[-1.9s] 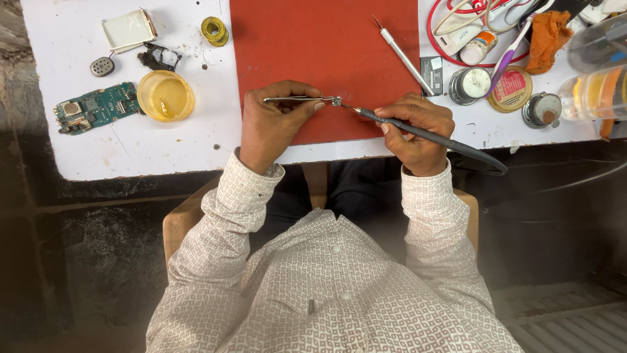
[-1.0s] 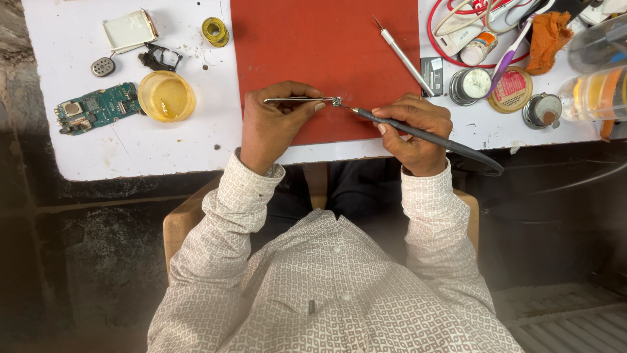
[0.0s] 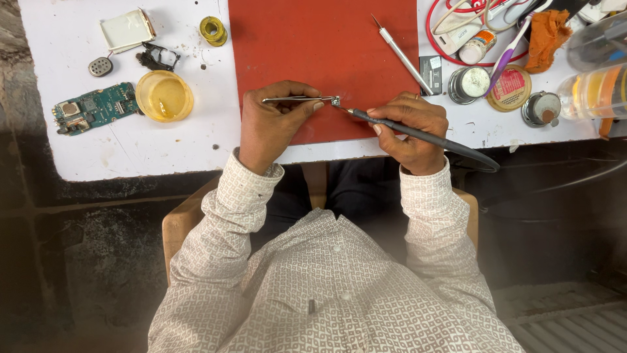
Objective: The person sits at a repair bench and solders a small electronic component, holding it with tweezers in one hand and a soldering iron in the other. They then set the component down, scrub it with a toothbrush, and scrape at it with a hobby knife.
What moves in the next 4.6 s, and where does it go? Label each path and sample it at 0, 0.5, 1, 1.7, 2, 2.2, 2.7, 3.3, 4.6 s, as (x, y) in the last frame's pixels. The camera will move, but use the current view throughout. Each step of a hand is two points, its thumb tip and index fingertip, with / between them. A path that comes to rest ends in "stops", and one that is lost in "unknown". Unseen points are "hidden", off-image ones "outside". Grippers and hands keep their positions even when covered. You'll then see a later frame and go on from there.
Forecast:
gray soldering iron: (402, 128) (401, 127) (401, 126) (401, 126) (402, 128) (401, 128) (403, 128) (406, 128) (424, 119)
right hand: (375, 125)/(373, 111) (375, 123)/(372, 110) (374, 121)/(372, 108) (373, 121)/(373, 108) (374, 122)/(372, 109) (375, 123)/(373, 111) (378, 123)/(374, 110) (379, 123)/(376, 110) (399, 110)/(398, 101)

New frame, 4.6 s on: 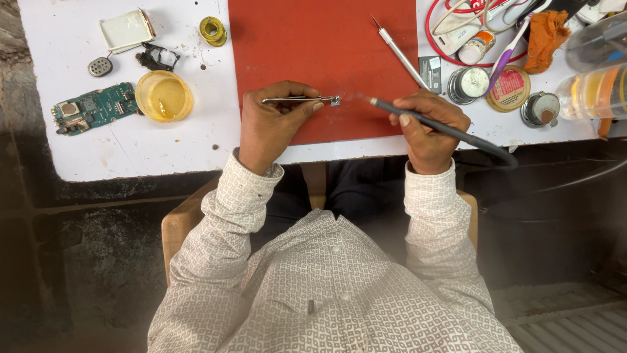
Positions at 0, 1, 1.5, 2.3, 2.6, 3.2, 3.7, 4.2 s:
gray soldering iron: (423, 120) (405, 127) (405, 127) (402, 129) stops
right hand: (399, 111)/(397, 101) (379, 119)/(380, 107) (378, 117)/(379, 107) (376, 122)/(374, 110) (375, 121)/(373, 108) stops

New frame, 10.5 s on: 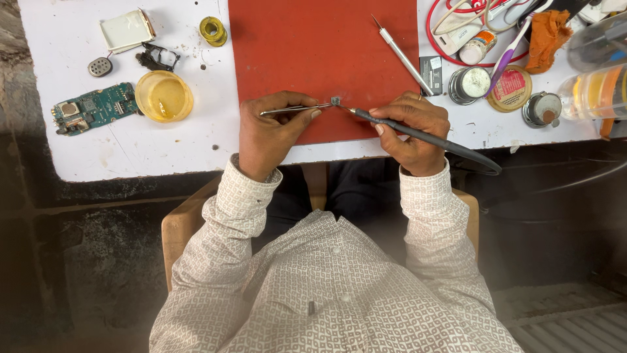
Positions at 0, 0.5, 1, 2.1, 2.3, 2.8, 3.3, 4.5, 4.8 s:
metal tweezers: (293, 109) (294, 108) (294, 109) (293, 103) (293, 95) stops
left hand: (316, 112)/(314, 102) (317, 112)/(315, 102) (317, 111)/(315, 102) (316, 106)/(314, 96) (318, 100)/(315, 90) stops

